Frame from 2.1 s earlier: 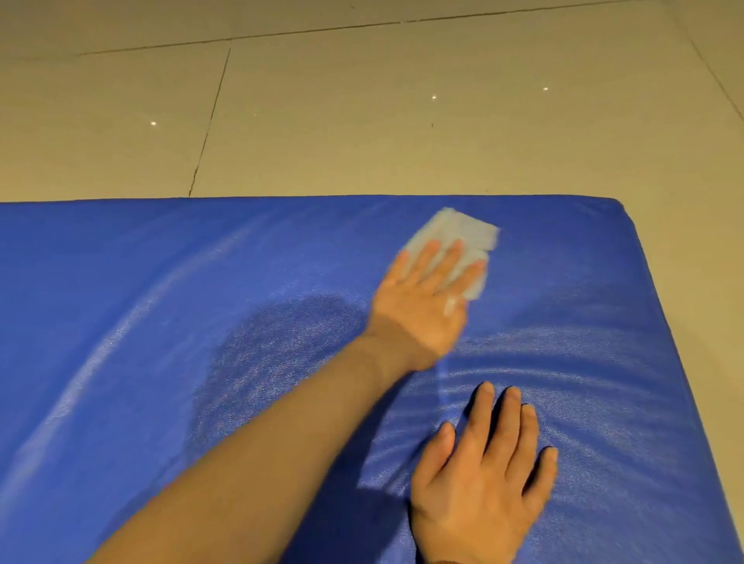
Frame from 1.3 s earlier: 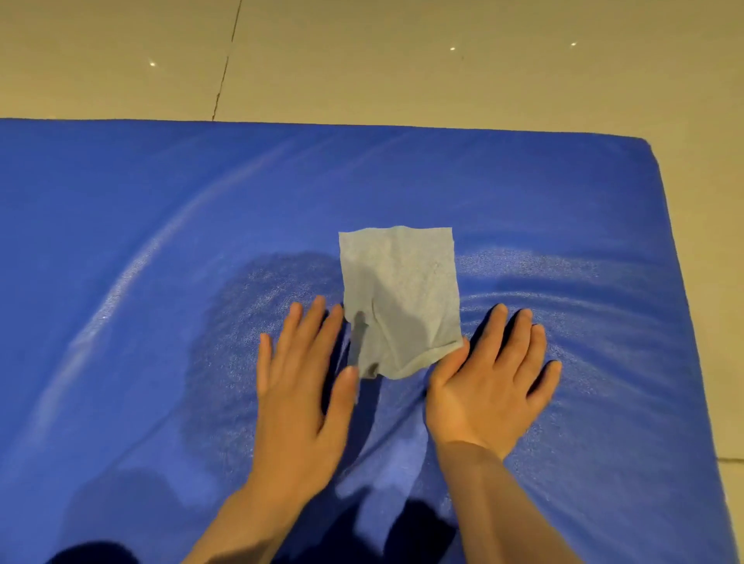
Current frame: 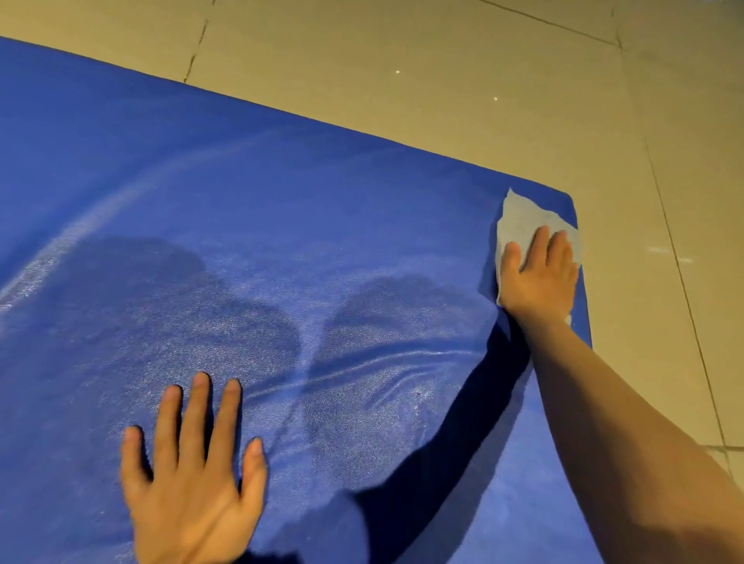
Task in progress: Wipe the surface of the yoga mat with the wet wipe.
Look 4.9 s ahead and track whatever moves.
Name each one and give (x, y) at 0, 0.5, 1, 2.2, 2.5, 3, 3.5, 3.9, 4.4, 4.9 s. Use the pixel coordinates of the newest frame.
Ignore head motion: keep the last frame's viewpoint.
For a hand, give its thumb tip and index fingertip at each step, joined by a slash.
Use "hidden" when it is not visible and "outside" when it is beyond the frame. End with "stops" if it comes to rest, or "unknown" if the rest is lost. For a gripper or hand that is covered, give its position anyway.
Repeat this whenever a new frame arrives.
white wet wipe: (538, 254) (365, 270) (494, 300) (382, 390) (584, 430) (358, 456) (528, 553) outside outside outside
right hand: (518, 247)/(553, 231) (330, 276)/(346, 241) (453, 297)/(486, 262) (327, 393)/(344, 343) (549, 411)/(582, 387) (304, 470)/(321, 408) (459, 506)/(494, 472) outside/(347, 500) outside/(592, 545) outside

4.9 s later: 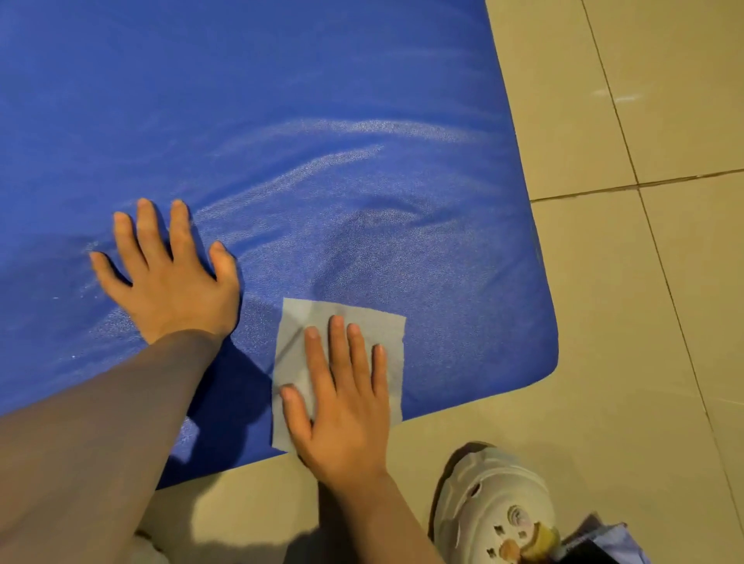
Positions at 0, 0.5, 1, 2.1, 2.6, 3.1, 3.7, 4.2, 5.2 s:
white wet wipe: (338, 374) (514, 342) (500, 329) (369, 306) (363, 312) (187, 410) (407, 286) (299, 362) (359, 226)
left hand: (209, 245)/(168, 206) (210, 245)/(167, 204) (208, 245)/(166, 204) (210, 245)/(170, 206) (214, 257)/(183, 207) (68, 420)/(72, 377) outside outside outside
right hand: (297, 375)/(320, 325) (523, 334)/(559, 350) (451, 332)/(502, 312) (328, 307)/(343, 262) (322, 316)/(332, 271) (130, 441)/(148, 383) (374, 277)/(413, 257) (254, 377)/(275, 317) (315, 214)/(354, 183)

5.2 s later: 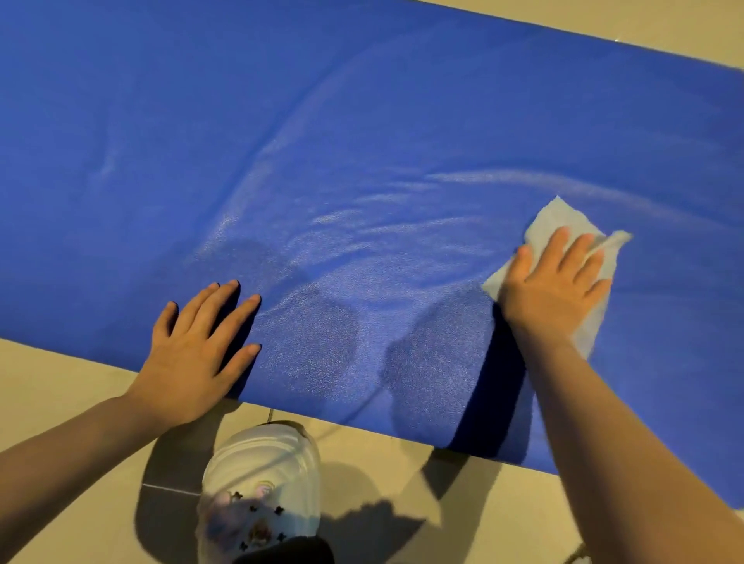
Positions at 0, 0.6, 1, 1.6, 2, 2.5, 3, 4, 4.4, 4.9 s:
white wet wipe: (560, 273) (552, 287) (516, 331) (479, 380) (512, 382) outside outside (675, 475) (547, 314) (703, 333)
blue yoga mat: (325, 192) (325, 192) (325, 192) (339, 197) (349, 190) (398, 200) (441, 241) stops
left hand: (257, 337)/(253, 303) (316, 345)/(318, 303) (355, 442)/(386, 354) (366, 419)/(353, 389) (333, 414)/(369, 346) (496, 465)/(566, 390) (502, 529)/(533, 449) (446, 381)/(433, 309) (437, 392)/(441, 300) (437, 400)/(443, 297)
right hand: (525, 250)/(566, 234) (510, 283)/(532, 252) (472, 310)/(509, 291) (482, 460)/(460, 378) (546, 411)/(486, 362) outside outside/(737, 498) (640, 551)/(607, 455) (508, 307)/(496, 269) (672, 302)/(719, 292)

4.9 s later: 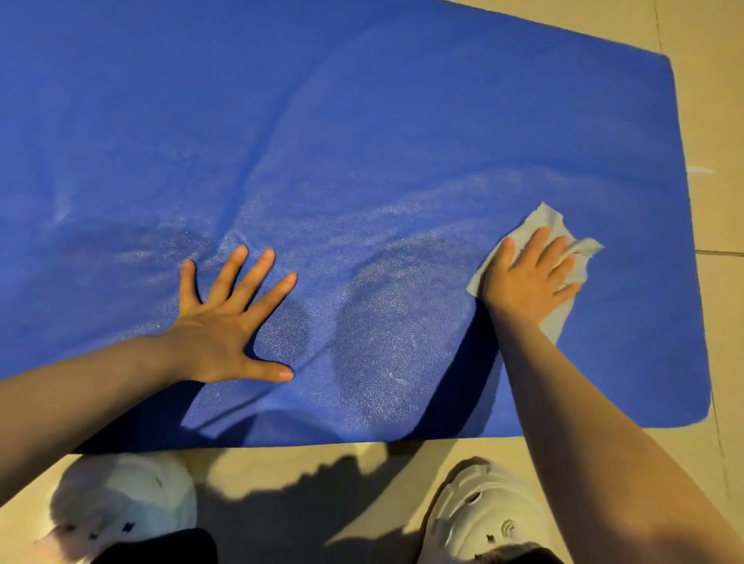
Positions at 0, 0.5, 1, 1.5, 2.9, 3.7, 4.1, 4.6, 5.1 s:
white wet wipe: (537, 270) (484, 258) (378, 341) (565, 386) (566, 266) (569, 321) (367, 370) (532, 311) (384, 222)
left hand: (291, 376)/(294, 271) (298, 369)/(296, 275) (290, 385)/(298, 273) (275, 419)/(296, 274) (283, 395)/(289, 284) (278, 409)/(292, 271) (276, 411)/(292, 271) (286, 403)/(297, 277) (309, 180)/(289, 132)
right hand: (512, 246)/(548, 232) (441, 256)/(463, 222) (330, 327)/(363, 295) (518, 364)/(542, 363) (540, 238)/(565, 220) (542, 297)/(570, 280) (319, 373)/(344, 334) (503, 286)/(539, 269) (336, 221)/(341, 186)

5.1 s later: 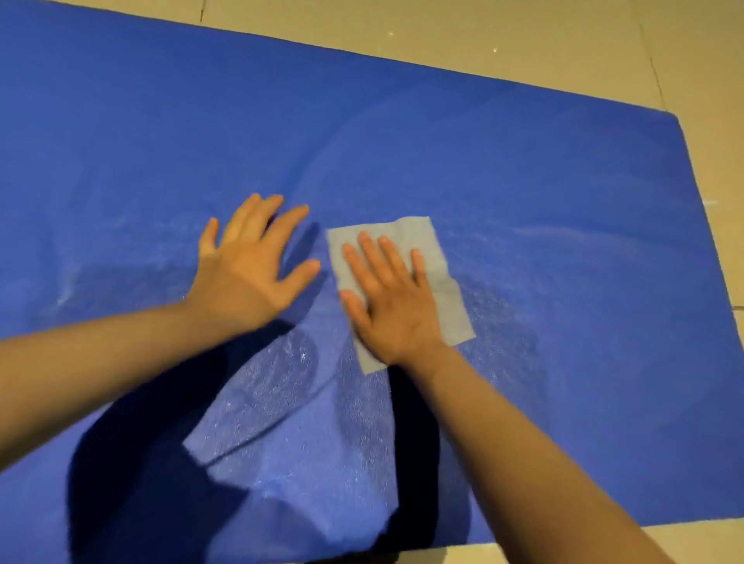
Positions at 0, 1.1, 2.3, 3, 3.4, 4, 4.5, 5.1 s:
white wet wipe: (399, 291) (381, 136) (558, 135) (464, 213) (558, 263) (471, 427) (338, 469) (484, 449)
left hand: (321, 258)/(300, 205) (308, 198)/(293, 170) (308, 198)/(290, 169) (309, 200)/(293, 168) (308, 198)/(291, 164) (281, 397)/(267, 351) (274, 405)/(261, 355) (274, 404)/(259, 354)
right hand: (348, 293)/(352, 254) (330, 128)/(341, 93) (520, 111)/(535, 100) (410, 215)/(430, 175) (523, 230)/(563, 224) (430, 411)/(438, 366) (295, 459)/(324, 407) (460, 424)/(493, 407)

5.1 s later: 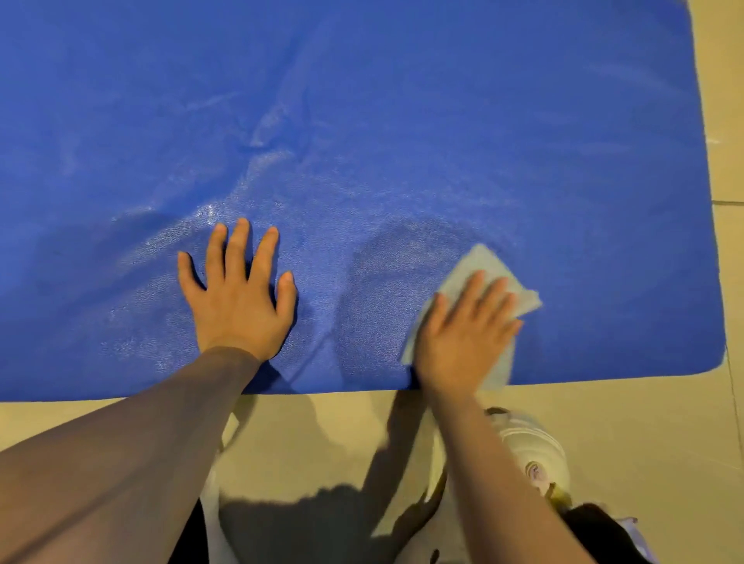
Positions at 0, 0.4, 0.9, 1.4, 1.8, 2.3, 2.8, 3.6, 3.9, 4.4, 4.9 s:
white wet wipe: (471, 319) (533, 293) (385, 294) (610, 273) (346, 274) (560, 209) (444, 200) (420, 317) (419, 317) (383, 327) (282, 226)
left hand: (281, 271)/(263, 232) (280, 270)/(261, 233) (279, 269)/(260, 232) (278, 269)/(261, 232) (278, 269)/(260, 233) (278, 269)/(261, 235) (280, 268)/(263, 235) (284, 272)/(267, 236) (284, 276)/(269, 241) (132, 353)/(157, 313) (57, 329)/(39, 288)
right hand: (450, 296)/(481, 286) (504, 282)/(535, 259) (344, 284)/(370, 250) (591, 246)/(628, 243) (300, 268)/(313, 230) (540, 179)/(578, 172) (405, 202)/(413, 167) (384, 305)/(416, 278) (382, 304)/(414, 276) (334, 320)/(367, 282) (234, 238)/(240, 196)

